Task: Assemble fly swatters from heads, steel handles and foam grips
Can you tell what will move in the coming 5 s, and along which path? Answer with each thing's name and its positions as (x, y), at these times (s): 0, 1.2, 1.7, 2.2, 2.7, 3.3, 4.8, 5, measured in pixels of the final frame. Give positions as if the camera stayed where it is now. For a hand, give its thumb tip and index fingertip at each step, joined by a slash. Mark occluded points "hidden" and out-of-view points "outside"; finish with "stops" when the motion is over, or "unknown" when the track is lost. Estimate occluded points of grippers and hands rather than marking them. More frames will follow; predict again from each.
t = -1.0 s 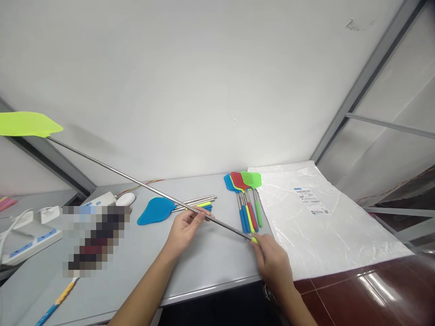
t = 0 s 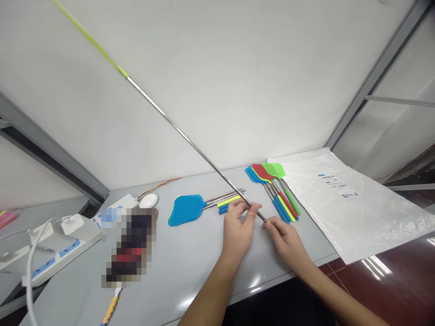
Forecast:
neon yellow telescopic fly swatter: (173, 125) (171, 135) (161, 162) (200, 177) (189, 200) (215, 207) (213, 198) (217, 196)
left hand: (256, 207)/(260, 205) (188, 157)/(214, 174) (183, 175)/(206, 195) (197, 176)/(212, 184) (174, 187)/(187, 202) (181, 190)/(197, 194) (205, 190)/(222, 192) (211, 192)/(225, 190)
right hand: (268, 225)/(265, 232) (270, 234)/(268, 235) (269, 239)/(265, 238) (273, 235)/(268, 233) (270, 245)/(266, 243) (280, 244)/(276, 238) (238, 217)/(233, 216) (244, 215)/(240, 216)

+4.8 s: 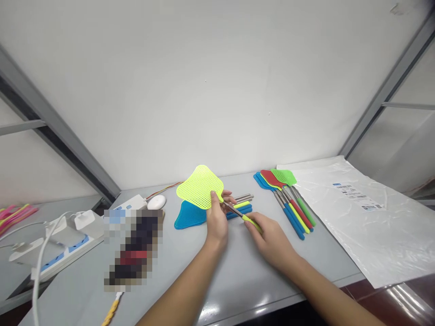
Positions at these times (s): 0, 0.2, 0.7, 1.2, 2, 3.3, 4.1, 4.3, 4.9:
neon yellow telescopic fly swatter: (221, 200) (225, 198) (299, 181) (295, 189) (287, 184) (278, 185) (269, 188) stops
left hand: (214, 191)/(231, 194) (220, 193)/(234, 192) (256, 212)/(264, 208) (254, 210)/(259, 215) (248, 205)/(252, 211) (216, 200)/(217, 203) stops
right hand: (248, 222)/(241, 220) (254, 220)/(249, 221) (307, 196)/(307, 199) (299, 198)/(303, 204) (291, 194)/(295, 200) (276, 203)/(283, 192) (274, 197)/(275, 193) (278, 197)/(275, 197) (281, 196)/(279, 197)

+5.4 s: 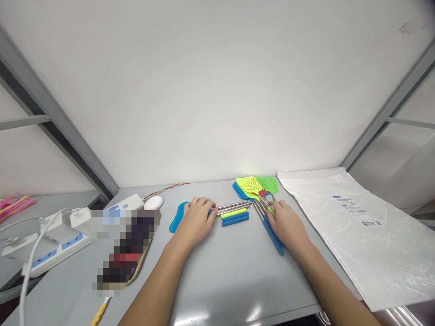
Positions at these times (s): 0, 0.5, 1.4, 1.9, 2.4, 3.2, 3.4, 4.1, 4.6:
steel handle rod: (231, 205) (231, 205) (231, 205) (220, 208) (220, 188) (232, 235) (230, 239) (242, 198) (229, 211)
blue mesh swatter head: (181, 216) (181, 216) (181, 216) (181, 216) (181, 216) (191, 216) (190, 213) (231, 254) (203, 250)
left hand: (217, 208)/(217, 211) (216, 209)/(216, 212) (203, 206)/(206, 204) (206, 224)/(199, 206) (204, 221)/(199, 204) (203, 218)/(200, 204) (203, 215)/(200, 200) (239, 272)/(240, 247) (228, 205)/(227, 219)
right hand: (270, 210)/(269, 206) (282, 205)/(281, 211) (244, 210)/(244, 213) (220, 207)/(220, 210) (222, 190)/(222, 188) (234, 235)/(233, 226) (232, 237)/(231, 229) (246, 204)/(243, 198) (238, 215)/(234, 213)

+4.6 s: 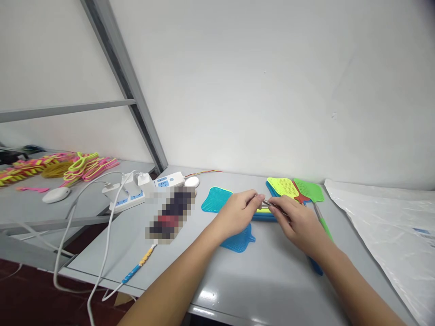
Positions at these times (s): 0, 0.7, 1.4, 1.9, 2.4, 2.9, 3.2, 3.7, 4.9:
steel handle rod: (265, 203) (227, 193) (222, 193) (225, 195) (228, 196) (232, 198) (245, 201) (261, 197) (273, 187)
left hand: (265, 196)/(261, 210) (203, 168)/(209, 182) (192, 168)/(199, 183) (198, 168)/(204, 183) (201, 168)/(207, 185) (212, 170)/(216, 186) (240, 180)/(239, 194) (263, 184)/(266, 193) unknown
right hand: (273, 210)/(268, 207) (266, 223)/(265, 222) (251, 220)/(259, 231) (247, 222)/(260, 233) (248, 222)/(259, 234) (248, 222)/(259, 234) (249, 220)/(259, 233) (255, 211)/(257, 222) (261, 220)/(248, 209)

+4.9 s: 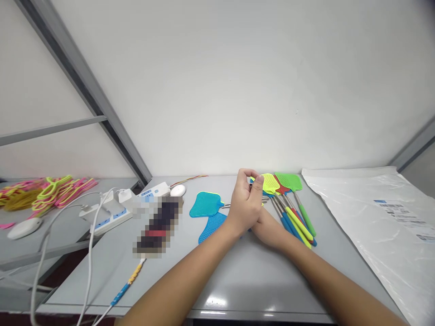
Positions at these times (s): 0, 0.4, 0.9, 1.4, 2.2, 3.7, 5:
steel handle rod: (251, 185) (257, 192) (257, 190) (243, 189) (211, 195) (220, 215) (217, 205)
blue foam grip: hidden hidden hidden hidden (229, 210) (244, 208) (241, 207)

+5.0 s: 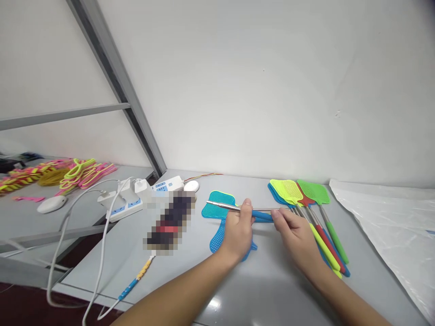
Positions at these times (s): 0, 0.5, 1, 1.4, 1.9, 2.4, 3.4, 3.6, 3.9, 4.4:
steel handle rod: (237, 209) (270, 198) (276, 198) (275, 220) (280, 224) (274, 227) (268, 229) (267, 230) (266, 233) (266, 234)
blue foam grip: (264, 216) (278, 214) (284, 214) hidden hidden hidden (285, 221) (284, 223) stops
blue mesh swatter head: (222, 240) (222, 240) (246, 248) (240, 252) (246, 268) (249, 276) (229, 273) (227, 270) (226, 273) (224, 276)
left hand: (250, 198)/(249, 223) (272, 216)/(264, 231) (258, 259)/(259, 249) (259, 248)/(254, 245) (259, 223)/(257, 227) (263, 222)/(263, 228) (258, 214)/(261, 231) (255, 211)/(261, 231) (257, 213)/(265, 235) (259, 219)/(271, 235)
right hand: (273, 213)/(279, 231) (270, 215)/(270, 221) (274, 209)/(271, 206) (277, 206)/(287, 226) (289, 206)/(295, 222) (284, 208)/(288, 222) (279, 213)/(283, 229) (275, 216)/(282, 233) stops

